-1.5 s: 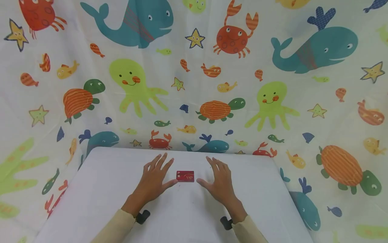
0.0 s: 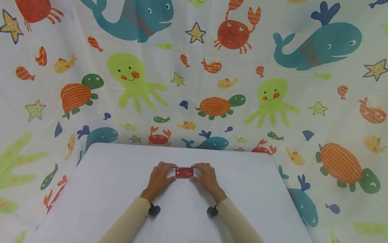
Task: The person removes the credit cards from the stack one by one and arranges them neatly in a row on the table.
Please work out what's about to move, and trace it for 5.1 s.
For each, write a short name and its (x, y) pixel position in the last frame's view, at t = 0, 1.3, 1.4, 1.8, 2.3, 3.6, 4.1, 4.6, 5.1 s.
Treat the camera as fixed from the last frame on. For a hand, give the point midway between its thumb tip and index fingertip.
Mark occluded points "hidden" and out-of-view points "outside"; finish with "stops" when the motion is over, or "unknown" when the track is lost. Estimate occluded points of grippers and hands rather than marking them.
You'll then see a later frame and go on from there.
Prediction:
red VIP card: (184, 173) (184, 172) (184, 172) (182, 172) (178, 174) (163, 181) (156, 186) (150, 188) (143, 190)
left hand: (172, 172) (174, 172) (174, 172) (172, 173) (167, 175) (151, 183) (143, 187) (137, 190) (131, 192)
right hand: (187, 173) (186, 172) (186, 172) (185, 173) (181, 174) (167, 182) (159, 185) (153, 188) (146, 190)

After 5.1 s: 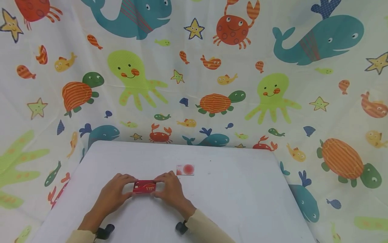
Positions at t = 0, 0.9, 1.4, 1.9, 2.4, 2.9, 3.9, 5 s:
red VIP card: (144, 187) (134, 191) (130, 193) (127, 193) (123, 192) (123, 194) (124, 188) (124, 188)
left hand: (132, 189) (123, 192) (120, 194) (116, 194) (114, 195) (114, 195) (120, 189) (135, 180)
right hand: (148, 186) (137, 189) (134, 192) (131, 192) (128, 193) (128, 193) (137, 189) (156, 182)

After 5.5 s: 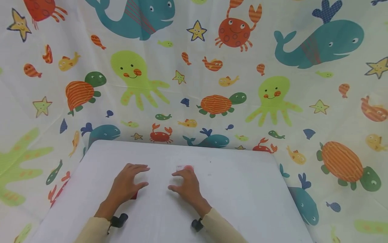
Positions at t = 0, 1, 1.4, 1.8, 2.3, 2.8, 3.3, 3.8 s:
left hand: (144, 177) (160, 169) (164, 169) (167, 171) (169, 175) (173, 173) (175, 172) (175, 171)
right hand: (166, 180) (178, 172) (181, 170) (184, 171) stops

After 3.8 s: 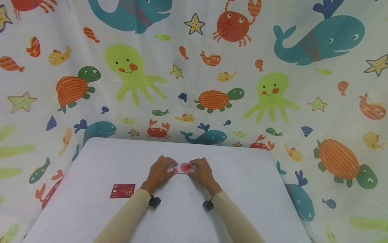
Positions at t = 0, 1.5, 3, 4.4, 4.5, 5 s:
white card with pink circles: (182, 168) (181, 168) (170, 173) (158, 180) (157, 181) (152, 183)
left hand: (173, 168) (171, 169) (160, 175) (146, 182) (145, 183) (141, 185)
right hand: (184, 168) (183, 169) (172, 174) (160, 182) (159, 183) (154, 185)

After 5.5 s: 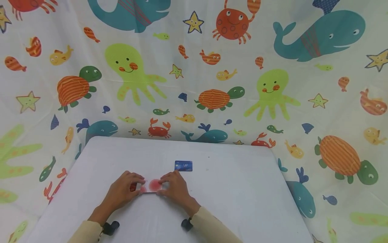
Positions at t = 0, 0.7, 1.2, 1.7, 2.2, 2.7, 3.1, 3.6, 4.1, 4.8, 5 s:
left hand: (139, 188) (139, 189) (139, 189) (140, 188) (143, 185) (149, 180) (154, 178) (160, 175) (165, 173) (170, 170) (171, 169)
right hand: (153, 187) (152, 189) (153, 188) (153, 189) (157, 185) (164, 180) (169, 177) (175, 174) (181, 171) (185, 169) (185, 168)

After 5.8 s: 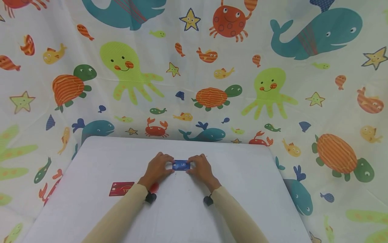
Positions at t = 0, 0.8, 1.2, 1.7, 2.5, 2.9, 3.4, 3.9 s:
dark blue VIP card: (181, 165) (181, 165) (181, 164) (181, 165) (180, 168) (179, 171) (178, 173) (176, 175)
left hand: (171, 167) (171, 166) (171, 166) (171, 167) (169, 170) (168, 173) (167, 176) (166, 177)
right hand: (183, 166) (182, 166) (183, 165) (183, 166) (182, 169) (181, 172) (180, 175) (178, 177)

